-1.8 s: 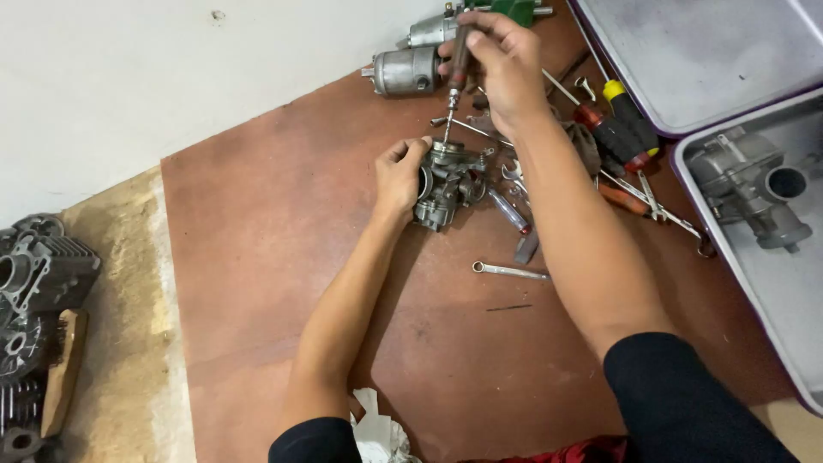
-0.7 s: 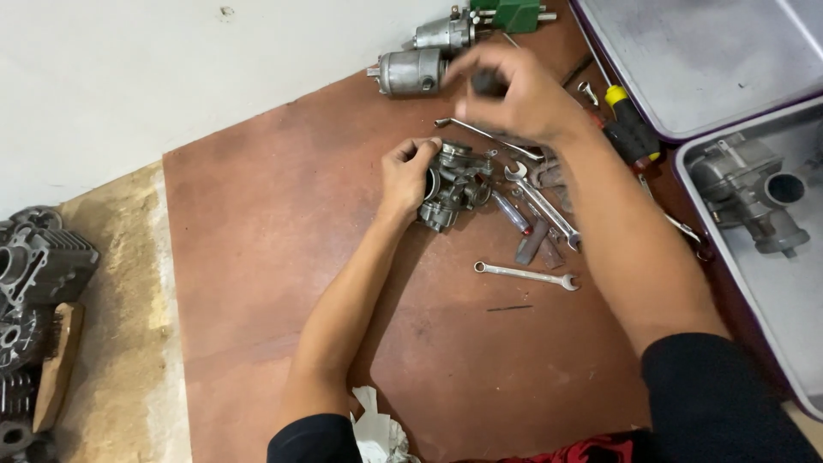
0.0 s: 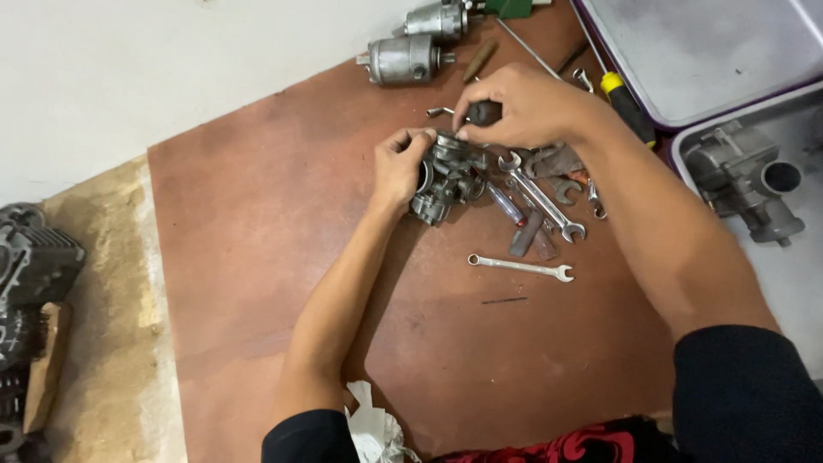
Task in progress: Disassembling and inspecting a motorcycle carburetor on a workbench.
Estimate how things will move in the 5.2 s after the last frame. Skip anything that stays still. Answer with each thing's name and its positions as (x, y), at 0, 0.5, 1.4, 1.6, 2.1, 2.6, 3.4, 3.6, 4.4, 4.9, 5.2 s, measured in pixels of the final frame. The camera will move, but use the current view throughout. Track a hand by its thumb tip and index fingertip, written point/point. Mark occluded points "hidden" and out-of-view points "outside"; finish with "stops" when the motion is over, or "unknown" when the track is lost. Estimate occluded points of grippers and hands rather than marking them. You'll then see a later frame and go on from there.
grey metal carburetor body: (447, 180) (446, 182) (451, 187) (451, 188) (443, 187) (448, 186) (448, 186) (446, 184) (431, 160) stops
brown-handled screwdriver: (485, 113) (485, 273) (475, 122) (495, 96) (532, 133) (489, 257) (514, 184) (501, 181) (487, 135) (476, 130) (479, 129)
round metal carburetor cap: (450, 141) (452, 146) (454, 153) (467, 124) (495, 168) (468, 258) (473, 240) stops
small silver screw: (457, 136) (471, 193) (494, 284) stops
left hand: (428, 136)/(435, 139) (433, 136)/(435, 141) (405, 136)/(433, 132) (402, 136)/(428, 126) (398, 135)/(430, 131) (400, 129)/(432, 128) (402, 129)/(434, 128) (396, 129)/(430, 129) (366, 139)/(412, 114) (378, 147)/(404, 113) (381, 141)/(419, 113)
right hand: (471, 135)/(463, 128) (504, 285)/(499, 280) (454, 143)/(459, 149) (477, 115)/(461, 108) (517, 157)/(478, 147) (489, 272)/(460, 242) (496, 194)/(488, 164) (485, 203)/(485, 158) (472, 153)/(454, 106) (452, 141)/(453, 104) (462, 144)/(452, 114)

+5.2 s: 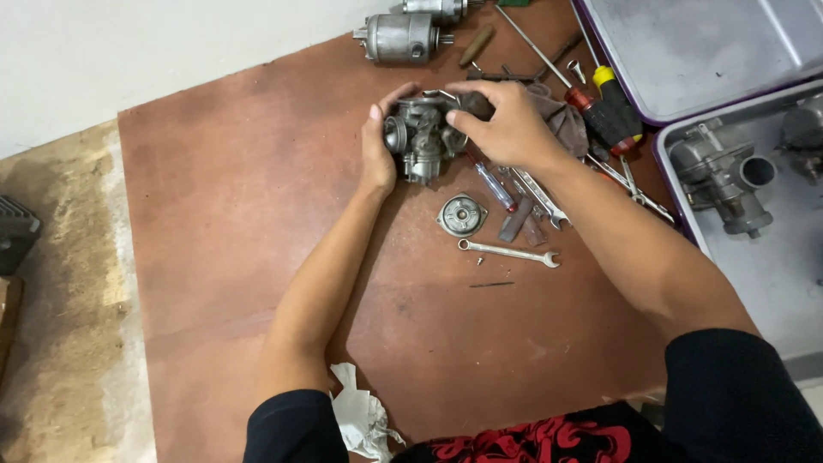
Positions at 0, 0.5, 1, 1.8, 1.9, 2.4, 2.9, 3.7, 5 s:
grey metal carburetor body: (423, 135) (431, 150) stops
brown-handled screwdriver: (476, 105) (487, 116) (484, 121) (488, 121) (494, 112) (470, 121) (472, 114) (456, 130) (462, 130)
left hand: (376, 110)/(415, 87) (381, 105)/(428, 98) (394, 105)/(435, 104) (406, 108)/(433, 113) stops
right hand: (458, 120)/(449, 88) (461, 134)/(458, 120) (452, 135)/(466, 116) (459, 130)/(466, 103) (481, 122)/(460, 113) (479, 136)/(435, 124) (478, 130)/(444, 121) (442, 127)/(443, 123) (453, 128)/(462, 121)

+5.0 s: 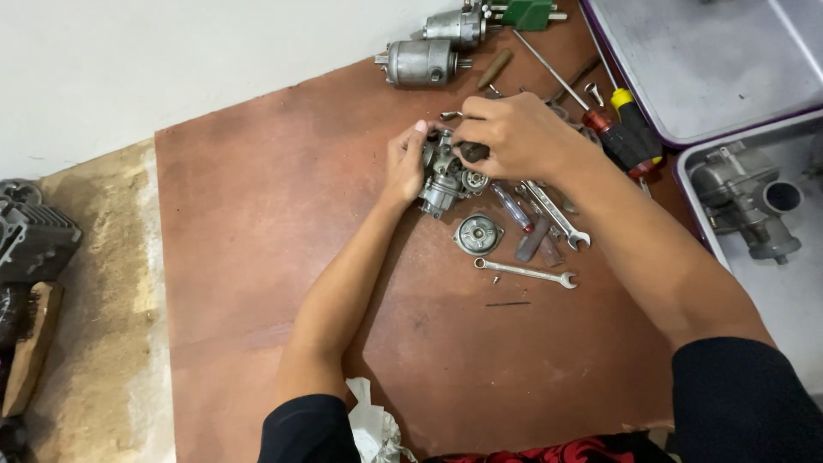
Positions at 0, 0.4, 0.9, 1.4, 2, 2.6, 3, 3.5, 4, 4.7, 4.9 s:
brown-handled screwdriver: (473, 150) (492, 145) (503, 137) (494, 150) (495, 150) (499, 148) (496, 153) (489, 206) (490, 220) hidden hidden
dirty pinkish-brown rag: (567, 127) (567, 127) (567, 127) (567, 127) (567, 127) (567, 127) (567, 127) (538, 138) (539, 151) (522, 152) (522, 150)
left hand: (423, 125)/(448, 129) (407, 124)/(449, 125) (407, 131)/(439, 132) (376, 131)/(426, 118) (368, 125)/(428, 119) (381, 128)/(435, 141) (395, 128)/(428, 98) (407, 130)/(446, 116) (409, 129)/(446, 118) (429, 137)/(453, 124) (433, 138)/(453, 124)
right hand: (464, 148)/(474, 142) (481, 157)/(480, 141) (482, 153)/(475, 130) (479, 180)/(472, 124) (486, 172)/(467, 120) (490, 171)/(471, 129) (471, 193)/(466, 116) (495, 213)/(468, 190) (502, 230)/(475, 193) (505, 202)/(476, 163) (498, 211)/(463, 168)

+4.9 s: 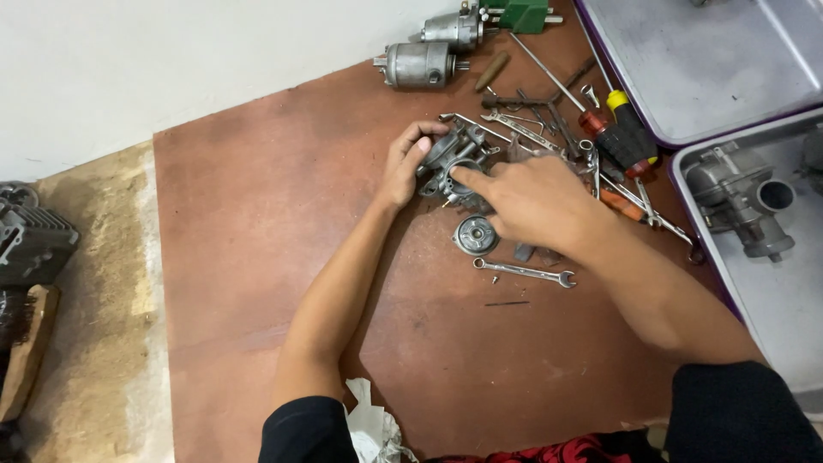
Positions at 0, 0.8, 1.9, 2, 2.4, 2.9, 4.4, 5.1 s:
brown-handled screwdriver: hidden (473, 156) (500, 164) (498, 191) hidden hidden hidden (465, 194)
left hand: (430, 143)/(450, 129) (422, 138)/(447, 129) (426, 137)/(451, 130) (426, 137)/(451, 130) (426, 141)/(450, 135) (429, 142)/(450, 133) (429, 138)/(447, 134) (405, 130)/(444, 119)
right hand: (495, 215)/(460, 172) (453, 164)/(454, 118) (485, 160)/(476, 145) (497, 194)/(475, 171) (487, 235)/(478, 188) (489, 217)/(478, 173) (482, 222)/(479, 192) (461, 198)/(459, 159)

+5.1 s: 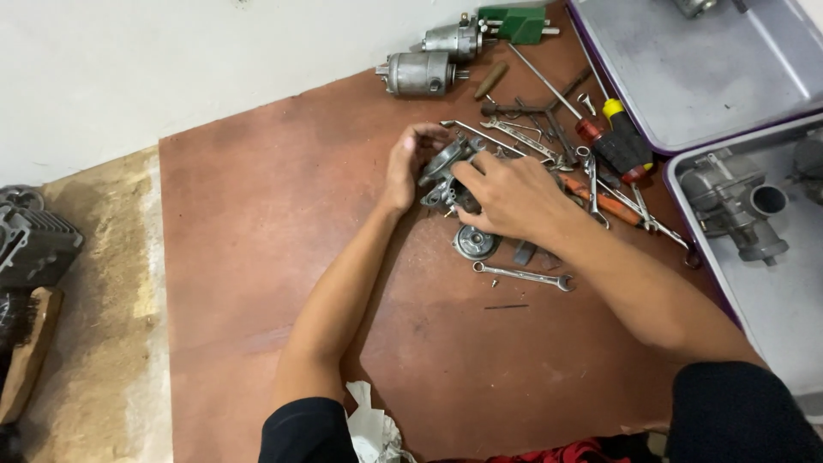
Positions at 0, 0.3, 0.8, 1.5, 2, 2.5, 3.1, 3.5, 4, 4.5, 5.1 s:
grey metal carburetor body: (449, 174) (441, 177) (426, 168) (425, 165) (417, 165) (418, 165) (426, 165) (428, 166) stops
brown-handled screwdriver: (467, 199) (470, 199) (476, 190) hidden hidden hidden (487, 132) (604, 94) (631, 59) (470, 173) (485, 155)
dirty pinkish-brown rag: hidden hidden hidden hidden hidden hidden (533, 192) (524, 182) (524, 182) (526, 198) (529, 217)
left hand: (409, 137)/(447, 127) (378, 126)/(417, 110) (365, 126)/(429, 122) (382, 133)/(425, 131) (380, 131)/(422, 129) (381, 129)/(422, 131) (376, 130)/(421, 133) (377, 131)/(421, 135) (378, 128)/(421, 132) (372, 127)/(420, 129) (367, 125)/(428, 116)
right hand: (463, 203)/(461, 165) (458, 196)/(453, 162) (455, 193)/(451, 162) (468, 197)/(442, 170) (454, 191)/(457, 180) (457, 197)/(467, 184) (476, 150)/(463, 131) (628, 52)/(616, 49) (607, 29)/outside (457, 190)/(444, 137) (461, 168)/(458, 134)

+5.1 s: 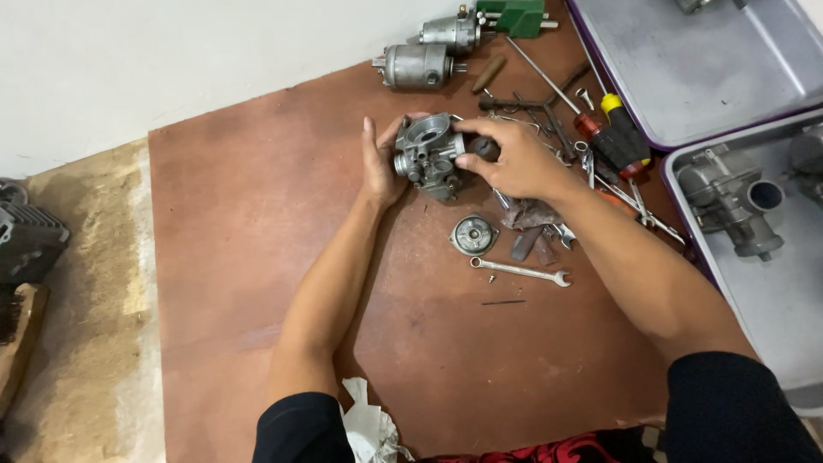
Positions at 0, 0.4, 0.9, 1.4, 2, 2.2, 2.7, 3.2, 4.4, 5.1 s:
grey metal carburetor body: (430, 156) (432, 157) (429, 159) (431, 174) (437, 170) (439, 170) (443, 172) (447, 172) (442, 176) (431, 182)
brown-handled screwdriver: (485, 149) (490, 144) (487, 148) (484, 152) (486, 143) (490, 139) (488, 138) (521, 101) (502, 140) (477, 168)
left hand: (364, 118)/(426, 109) (369, 119)/(425, 110) (376, 124)/(417, 119) (385, 126)/(428, 133) (402, 136)/(441, 135) (406, 137)/(442, 136) (423, 145)/(442, 142) (428, 145)/(446, 140) (421, 147)/(439, 147) (409, 144)/(438, 148)
right hand: (460, 163)/(457, 128) (465, 159)/(463, 129) (464, 168)/(462, 136) (460, 173)/(456, 144) (468, 164)/(464, 138) (465, 161)/(463, 137) (468, 157)/(476, 159) (502, 116)/(507, 110) (481, 152)/(469, 130) (452, 181)/(456, 168)

